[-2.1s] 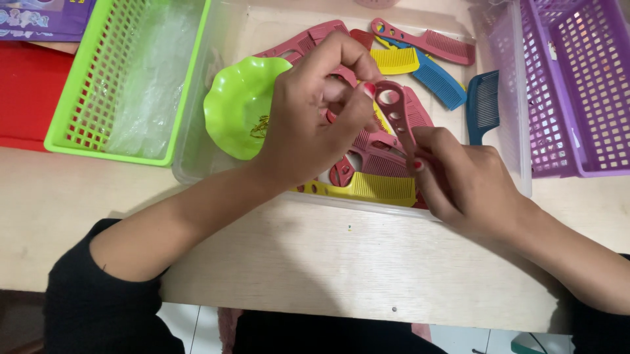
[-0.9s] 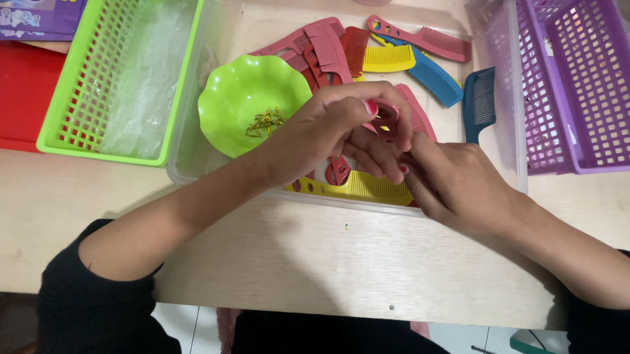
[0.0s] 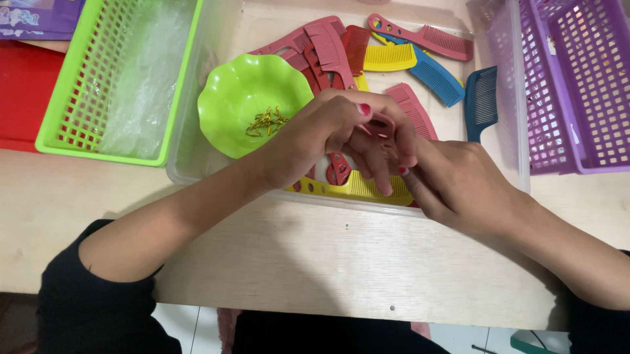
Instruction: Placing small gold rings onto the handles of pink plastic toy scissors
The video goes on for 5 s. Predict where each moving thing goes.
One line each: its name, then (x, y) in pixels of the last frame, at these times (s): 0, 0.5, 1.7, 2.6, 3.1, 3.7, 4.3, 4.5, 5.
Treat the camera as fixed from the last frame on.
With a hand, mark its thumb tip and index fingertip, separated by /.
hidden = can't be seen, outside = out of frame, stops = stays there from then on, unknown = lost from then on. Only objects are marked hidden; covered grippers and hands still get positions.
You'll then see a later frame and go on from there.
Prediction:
pink plastic comb with holed handle: (396, 148) (399, 163) (395, 166) (394, 164) (393, 163) (408, 144) stops
left hand: (370, 114)/(404, 156) (347, 151)/(374, 180) (353, 164)/(420, 190) (344, 171)/(432, 184) (349, 155)/(421, 192) (383, 119)/(415, 92) (359, 112)/(385, 110) (370, 111)/(381, 115) (375, 107)/(379, 123)
right hand: (410, 171)/(402, 161) (422, 175)/(395, 147) (421, 178)/(399, 137) (424, 176)/(400, 138) (417, 173)/(398, 139) (421, 157)/(415, 122) (429, 154)/(421, 122) (425, 156)/(418, 124) (422, 157)/(415, 130)

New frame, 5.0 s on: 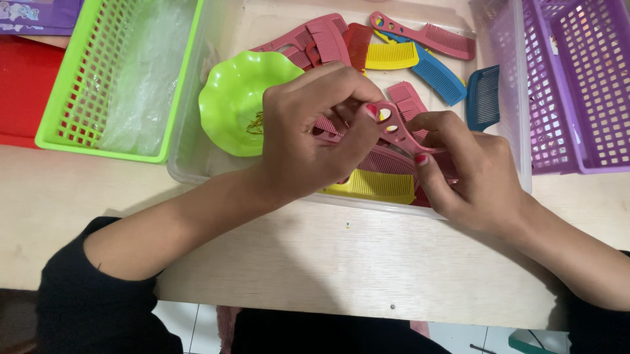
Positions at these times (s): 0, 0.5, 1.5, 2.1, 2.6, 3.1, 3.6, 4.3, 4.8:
left hand: (376, 103)/(381, 120) (379, 109)/(385, 115) (361, 125)/(362, 130) (384, 107)/(385, 122) (361, 122)/(366, 132) (354, 120)/(376, 130) (366, 121)/(364, 133) (364, 117)/(381, 121) (385, 118)/(378, 125)

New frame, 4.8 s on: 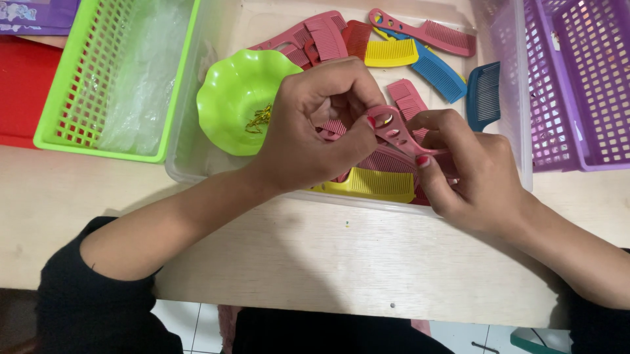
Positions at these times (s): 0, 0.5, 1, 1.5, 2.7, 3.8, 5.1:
pink plastic comb with holed handle: (411, 146) (406, 146) (406, 146) (409, 145) (407, 151) (420, 133) (394, 140)
left hand: (385, 116)/(378, 124) (375, 122)/(376, 125) (369, 120)/(376, 132) (368, 117)/(382, 127) (368, 129)/(373, 141) (377, 84)/(390, 80) (355, 100)/(357, 83)
right hand: (429, 160)/(417, 129) (423, 156)/(414, 128) (426, 160)/(415, 127) (427, 158)/(417, 129) (425, 165)/(411, 131) (433, 145)/(428, 117) (412, 169)/(403, 140)

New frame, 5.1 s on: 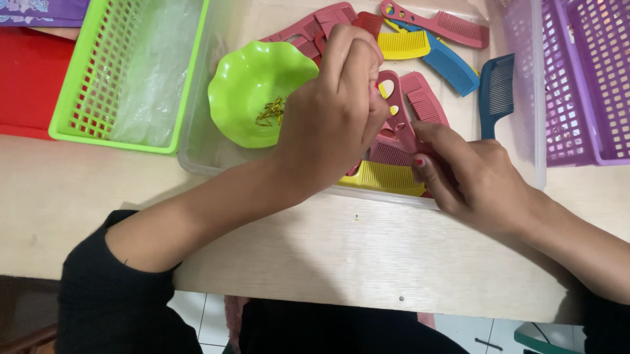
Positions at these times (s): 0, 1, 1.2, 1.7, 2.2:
pink plastic comb with holed handle: (406, 131) (437, 133) (437, 150) (441, 159) (452, 162)
left hand: (367, 90)/(370, 73) (428, 135)/(436, 114) (432, 163)/(426, 157) (429, 172)/(418, 167) (438, 176)/(457, 125)
right hand: (422, 161)/(414, 132) (431, 152)/(432, 138) (444, 164)/(434, 147) (440, 180)/(439, 163) (431, 185)/(464, 154)

